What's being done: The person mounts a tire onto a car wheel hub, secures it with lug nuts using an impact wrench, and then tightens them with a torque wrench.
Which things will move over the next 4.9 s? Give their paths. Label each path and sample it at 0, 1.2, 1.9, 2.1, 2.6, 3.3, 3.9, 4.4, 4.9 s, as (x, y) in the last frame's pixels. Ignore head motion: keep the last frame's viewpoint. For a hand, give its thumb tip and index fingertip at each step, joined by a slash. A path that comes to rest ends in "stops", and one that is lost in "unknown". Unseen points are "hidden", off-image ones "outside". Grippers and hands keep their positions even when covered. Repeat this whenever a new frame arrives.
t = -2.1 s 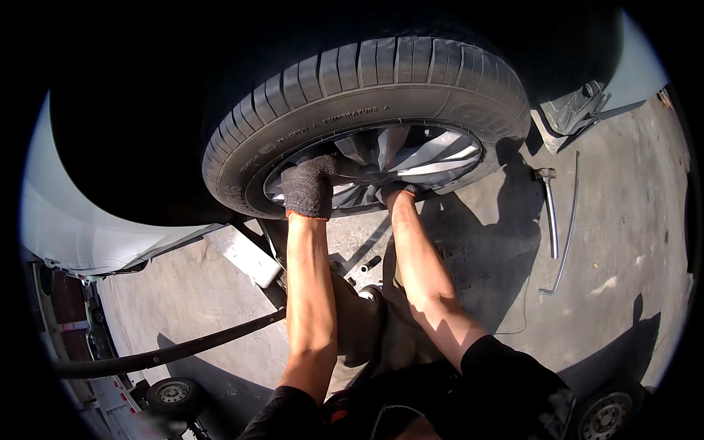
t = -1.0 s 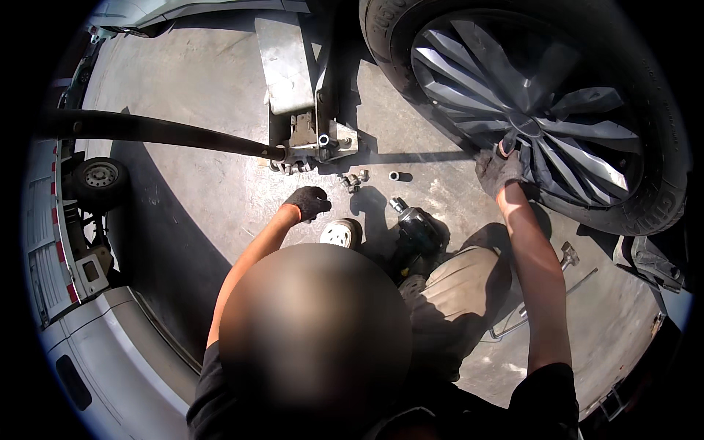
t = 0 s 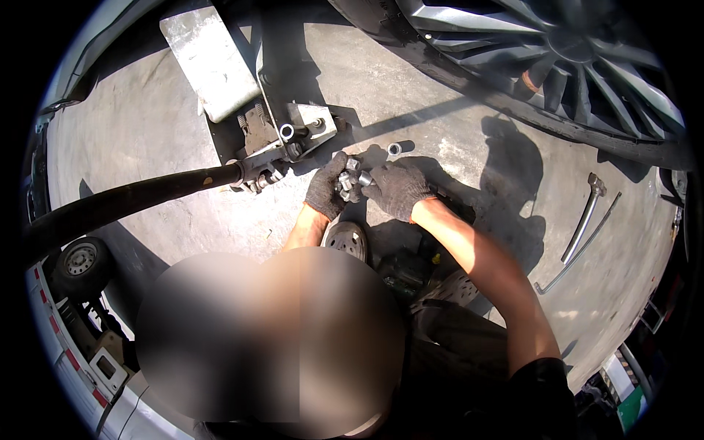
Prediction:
short chrome socket: (415, 194) (415, 194) (415, 194) (415, 194) (415, 194) (436, 196) (486, 215) (464, 196) (512, 138)
handful of chrome lug nuts: (349, 179) (371, 172) (368, 182) (364, 183) (377, 172) (391, 216) (423, 209) hidden hidden
chrome lug nut: hidden hidden hidden hidden hidden hidden (444, 192) (452, 173) (501, 121)
left hand: (339, 153)/(358, 159) (380, 167)/(378, 165) (366, 170)/(378, 165) (363, 171)/(374, 165) (383, 188)/(373, 166) (400, 184)/(411, 197) (436, 180)/(445, 183) (447, 159)/(451, 159) (497, 121)/(488, 107)
right hand: (368, 190)/(380, 179) (430, 187)/(429, 180) (426, 193)/(423, 186) (387, 218)/(394, 207) (389, 228)/(390, 219) (431, 194)/(430, 182) (476, 208)/(474, 193) (465, 190)/(467, 168) (487, 142)/(489, 134)

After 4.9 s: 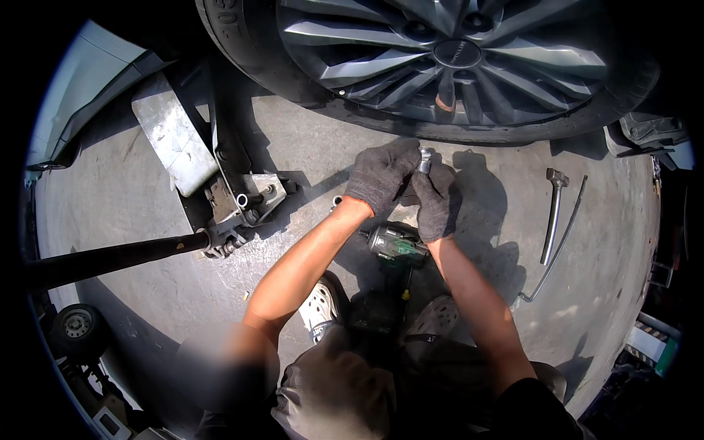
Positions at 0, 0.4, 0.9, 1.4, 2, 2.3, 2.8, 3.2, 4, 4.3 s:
short chrome socket: (425, 165) (467, 90) (466, 85) (472, 89) (456, 76) (472, 94) (464, 102) (379, 169) (496, 99) (485, 67)
handful of chrome lug nuts: hidden hidden hidden (314, 225) (321, 228) (326, 229) (355, 182) (344, 184) hidden hidden
chrome lug nut: (426, 153) (470, 81) (468, 79) (471, 81) (458, 69) (472, 84) stops
chrome lug nut: hidden hidden hidden hidden hidden hidden (365, 158) (362, 158) (496, 90) (489, 62)
left hand: (415, 155)/(410, 145) (376, 132)/(376, 138) (333, 142)/(341, 152) (317, 202)/(329, 211) (338, 215)/(334, 204) (323, 206)/(335, 216) (353, 160)/(372, 155) (347, 153)/(366, 149) (374, 135)/(380, 146) (388, 165)/(389, 175)
right hand: (417, 176)/(419, 168) (462, 97)/(461, 104) (464, 90)/(458, 101) (472, 86)/(456, 102) (458, 83)/(456, 103) (475, 88)/(461, 102) (463, 104)/(455, 113) (396, 169)/(384, 158) (493, 101)/(499, 97) (484, 65)/(496, 74)

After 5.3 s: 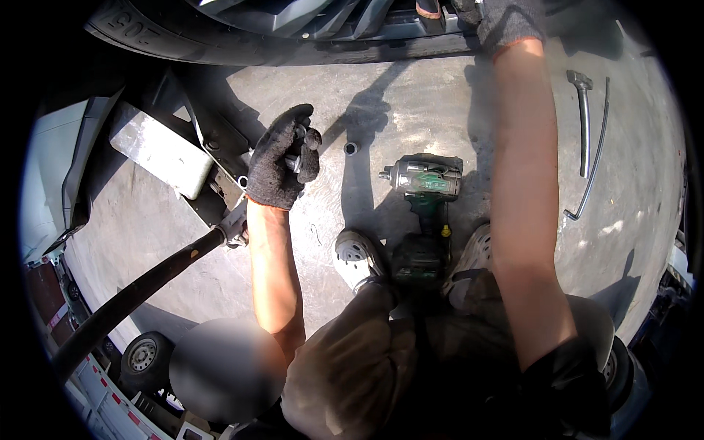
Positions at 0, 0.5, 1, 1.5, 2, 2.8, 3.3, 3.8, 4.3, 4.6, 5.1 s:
short chrome socket: hidden hidden outside (392, 23) (407, 20) (384, 109) hidden hidden hidden hidden hidden
handful of chrome lug nuts: (297, 152) (328, 152) (350, 114) (393, 151) hidden hidden hidden hidden hidden hidden hidden
chrome lug nut: hidden (337, 125) outside outside stops
chrome lug nut: hidden hidden hidden hidden hidden (342, 115) hidden outside hidden hidden hidden
left hand: (290, 124)/(309, 109) (321, 116)/(349, 106) (336, 99)/(357, 83) (388, 128)/(397, 127) (412, 151)/(418, 148) (347, 102)/(355, 96) (375, 113)/(381, 104) (411, 227)/(415, 220) (254, 196)/(254, 183) (291, 254)/(289, 252) (266, 179)/(260, 185)
right hand: outside (367, 107)/(357, 89) outside/(394, 5) outside outside (374, 118)/(362, 98) outside outside (545, 157)/(543, 146) (520, 220)/(518, 213) (524, 187)/(517, 183)

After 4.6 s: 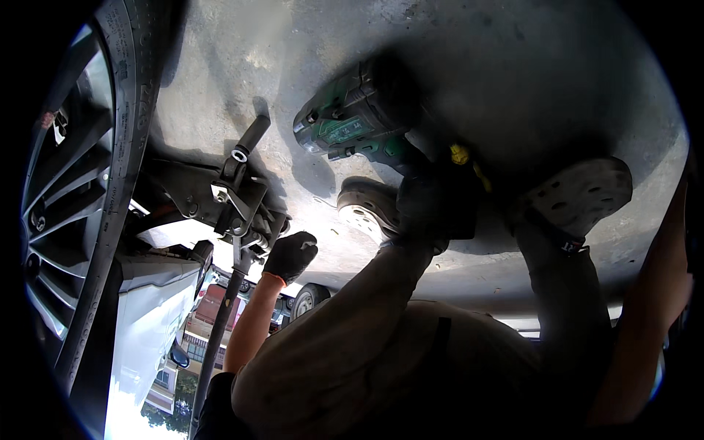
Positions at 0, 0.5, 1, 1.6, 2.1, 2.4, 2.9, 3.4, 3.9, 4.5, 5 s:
green cordless impact wrench: (372, 126) (372, 126) (372, 126) (372, 126) (372, 126) (372, 126) (372, 126) (365, 122) (292, 199) (225, 342) hidden
chrome lug nut: hidden hidden hidden (43, 293) (41, 277) (37, 260) (40, 271) stops
left hand: (309, 241)/(309, 237) (261, 176)/(266, 178) (256, 221)/(255, 193) (143, 228)/(143, 195) (209, 174)/(209, 153) (240, 175)/(246, 154) (248, 184)/(259, 171) (253, 183)/(269, 160) (250, 149)/(246, 127) (164, 298)/(148, 276) unknown
right hand: (605, 92)/(595, 73) (577, 15)/(556, 6) (256, 241)/(242, 210) (45, 253)/(33, 248) (41, 243)/(31, 224) (38, 237)/(40, 192) (143, 217)/(160, 188) (393, 142)/(391, 120) (350, 224)/(318, 158) (283, 268)/(257, 209) (73, 179)/(42, 153)

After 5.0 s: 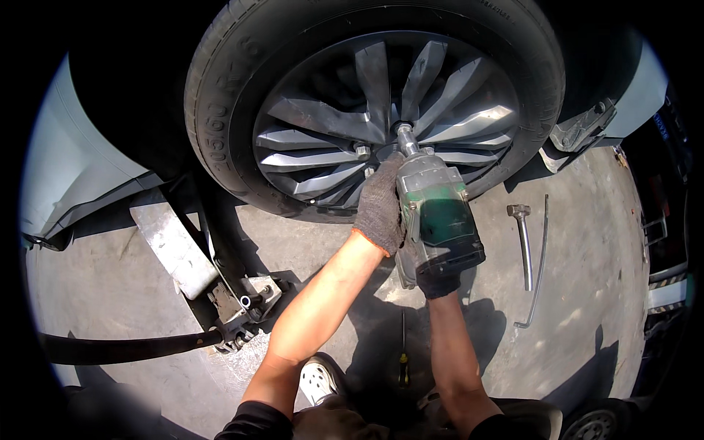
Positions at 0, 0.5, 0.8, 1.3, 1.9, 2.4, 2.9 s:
green cordless impact wrench: (438, 218) (427, 213) (428, 209) (432, 210) (432, 235) (427, 230) (421, 231)
short chrome socket: (406, 137) (410, 141) (407, 139) (408, 136) (408, 176) stops
left hand: (393, 154)/(417, 156) (393, 143)/(418, 149) (397, 146)/(421, 150) (404, 140)/(427, 153) (408, 182)/(424, 187) (441, 216)/(411, 189) (429, 203)/(412, 190)
right hand: (413, 241)/(418, 216) (433, 229)/(423, 207) (454, 221)/(433, 202) (419, 235)/(418, 218) (414, 250)/(419, 231) (419, 233)/(418, 218) (403, 229)/(414, 209)

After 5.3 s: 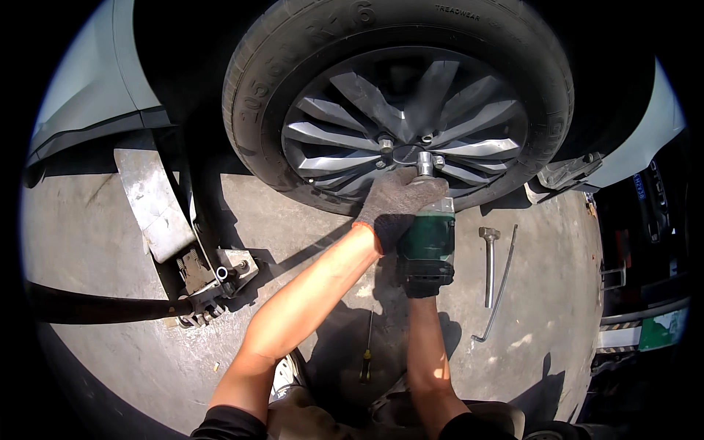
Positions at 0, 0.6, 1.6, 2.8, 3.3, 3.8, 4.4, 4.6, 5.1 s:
green cordless impact wrench: (428, 234) (438, 199) (425, 240) (408, 238) (380, 232) (392, 232) (414, 271) (419, 296) (411, 298)
short chrome socket: (425, 163) (426, 143) (411, 182) (402, 183) (382, 170) (382, 175) (385, 213) hidden hidden
left hand: (443, 181)/(441, 184) (454, 193)/(416, 142) (423, 204)/(424, 194) (417, 202)/(416, 198) (379, 191)/(394, 189) (398, 190)/(390, 186) (388, 217)/(390, 219) (378, 241)/(382, 243) (326, 315)/(313, 300)
right hand: (420, 235)/(418, 221) (406, 231)/(405, 215) (400, 245)/(413, 227) (399, 240)/(399, 224) (386, 238)/(390, 223) (353, 239)/(363, 218) (384, 285)/(391, 265) (392, 319)/(393, 297) (396, 318)/(397, 292)

